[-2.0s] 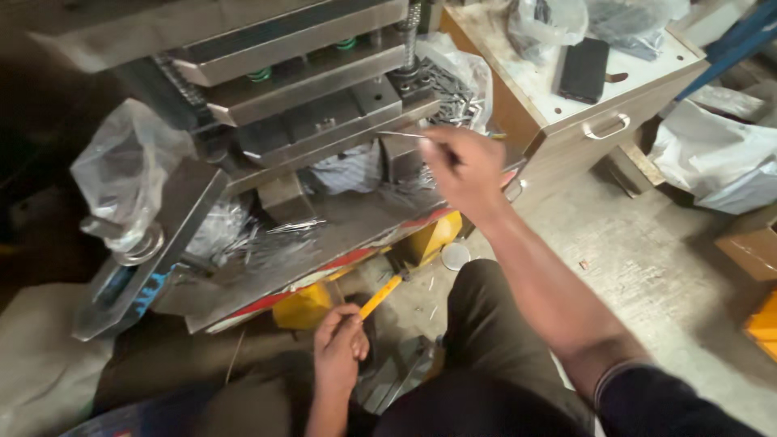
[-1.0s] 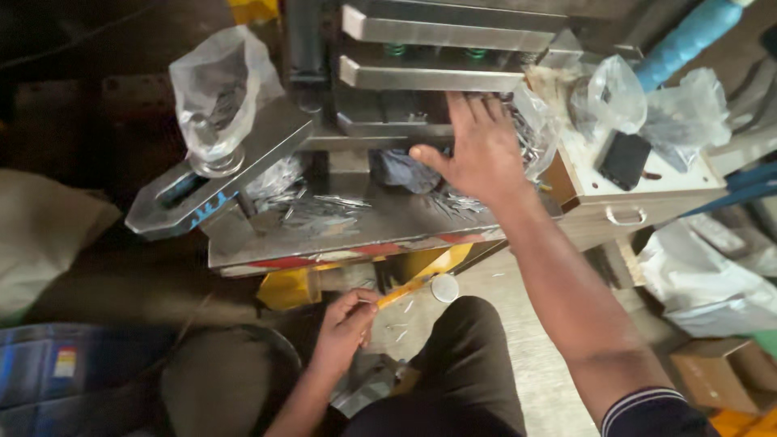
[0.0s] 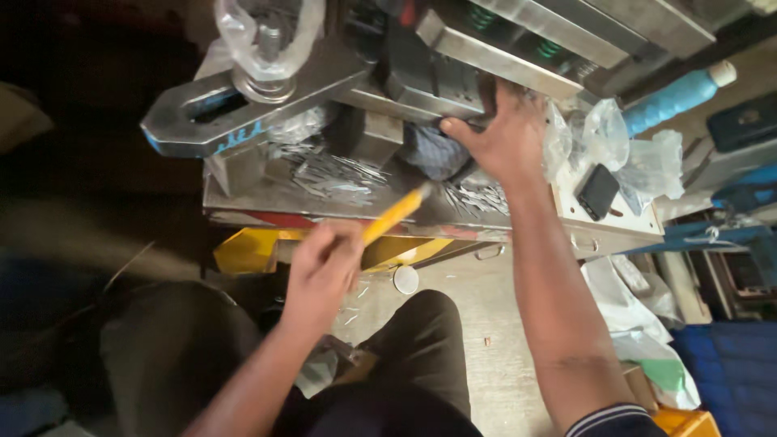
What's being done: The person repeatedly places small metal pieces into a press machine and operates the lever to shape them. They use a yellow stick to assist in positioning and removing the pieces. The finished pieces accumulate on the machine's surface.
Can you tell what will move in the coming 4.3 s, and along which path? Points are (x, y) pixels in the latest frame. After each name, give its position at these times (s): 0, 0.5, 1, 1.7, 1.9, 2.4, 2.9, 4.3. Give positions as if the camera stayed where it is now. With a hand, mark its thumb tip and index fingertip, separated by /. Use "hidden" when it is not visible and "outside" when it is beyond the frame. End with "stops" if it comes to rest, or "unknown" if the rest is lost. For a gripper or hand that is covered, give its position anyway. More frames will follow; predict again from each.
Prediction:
yellow stick: (391, 217) (473, 80) (465, 92) (416, 266) (410, 268) (415, 268) (420, 267) (408, 266)
left hand: (357, 243)/(363, 238) (458, 83)/(460, 87) (442, 99)/(448, 97) (389, 266)/(392, 264) (396, 270)/(398, 269) (398, 273)/(401, 269) (402, 273)/(405, 273) (394, 270)/(396, 266)
right hand: (445, 127)/(500, 68) (451, 122)/(494, 67) (437, 126)/(486, 71) (442, 125)/(494, 72) (474, 131)/(497, 95) (516, 122)/(516, 112) (487, 139)/(532, 95) unknown

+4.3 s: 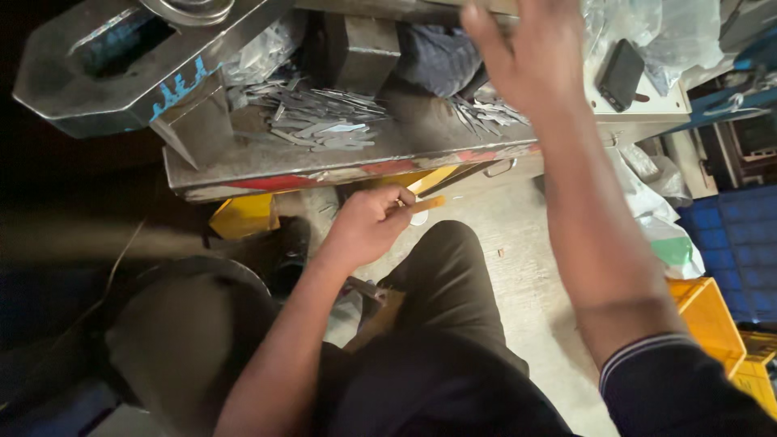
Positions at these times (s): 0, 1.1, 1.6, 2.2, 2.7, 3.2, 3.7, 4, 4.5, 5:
thin metal strip: hidden (442, 139) outside outside outside hidden hidden hidden hidden hidden

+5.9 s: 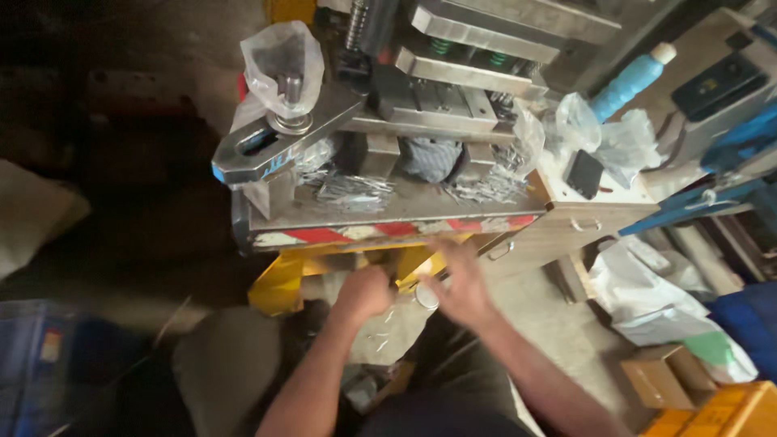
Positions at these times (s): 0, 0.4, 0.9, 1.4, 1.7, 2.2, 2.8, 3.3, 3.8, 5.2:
yellow stick: hidden hidden hidden hidden hidden (397, 249) (431, 100) (435, 119) (348, 284) (356, 255)
left hand: (393, 287)/(391, 280) (383, 305)/(385, 301) (373, 324)/(371, 321) (383, 324)/(382, 320) (392, 320)/(390, 316) (375, 265)/(375, 258) (417, 104)/(418, 101) (409, 137)/(411, 131) (321, 297)/(324, 292) (329, 274)/(333, 267)
right hand: (425, 276)/(434, 244) (391, 397)/(379, 367) (392, 381)/(387, 358) (403, 385)/(394, 360) (402, 377)/(390, 355) (395, 354)/(388, 340) (407, 348)/(396, 328) (412, 325)/(410, 312) (451, 158)/(474, 108) (516, 184)/(521, 177)

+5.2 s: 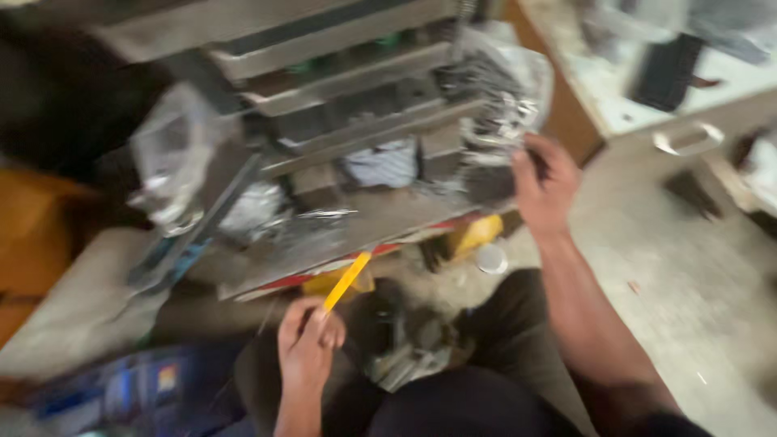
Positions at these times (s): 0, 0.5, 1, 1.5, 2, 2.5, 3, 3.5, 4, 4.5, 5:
yellow stick: (345, 282) (322, 117) (321, 114) (323, 110) (330, 107) (404, 225) (408, 290) (416, 295) stops
left hand: (319, 310)/(321, 301) (297, 134)/(301, 127) (303, 126)/(303, 122) (301, 120)/(300, 122) (312, 117)/(312, 118) (369, 246)/(372, 246) (388, 299)/(391, 295) (397, 305)/(400, 302) (395, 311)/(398, 308) stops
right hand: (519, 150)/(527, 138) (501, 162)/(509, 147) (495, 167)/(506, 153) (493, 170)/(504, 155) (493, 169)/(504, 154) (495, 165)/(504, 153) (351, 140)/(361, 75) (363, 102)/(393, 54) (388, 109)/(404, 49) (402, 106)/(420, 45) (400, 93)/(416, 36)

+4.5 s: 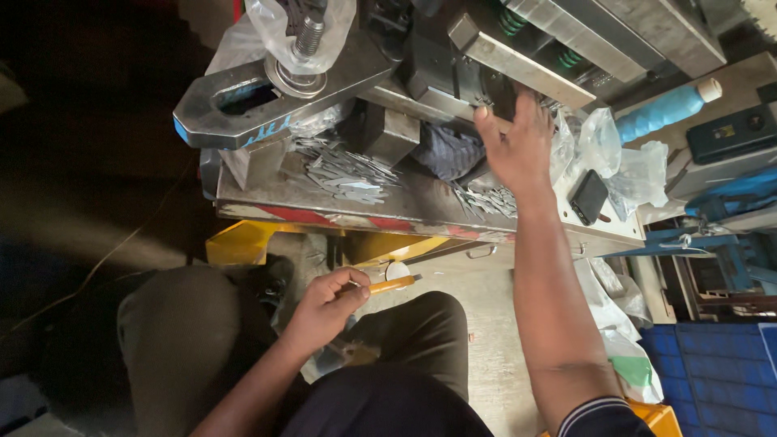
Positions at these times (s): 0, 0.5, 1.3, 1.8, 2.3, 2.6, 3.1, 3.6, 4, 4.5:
yellow stick: (390, 285) (389, 285) (394, 285) (398, 286) (396, 285) (395, 286) (392, 286) (390, 284) (380, 287) (374, 286)
right hand: (481, 113)/(521, 77) (486, 102)/(519, 68) (493, 101)/(521, 67) (498, 92)/(512, 59) (495, 112)/(531, 70) (495, 99)/(515, 61) (490, 114)/(513, 65) (481, 129)/(516, 77) (497, 189)/(512, 175) (447, 230)/(461, 218)

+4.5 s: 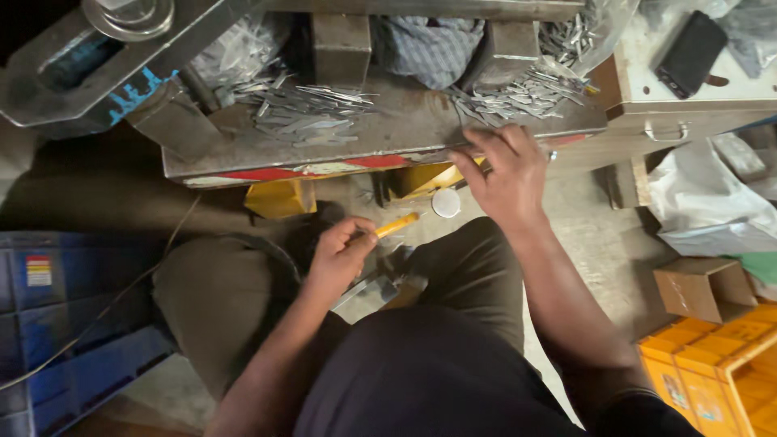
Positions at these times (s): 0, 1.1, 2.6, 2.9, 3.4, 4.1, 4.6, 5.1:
left hand: (374, 238)/(376, 234) (380, 240)/(382, 237) (390, 243)/(390, 242) stops
right hand: (455, 153)/(469, 134) (452, 140)/(458, 130) outside outside outside outside outside outside

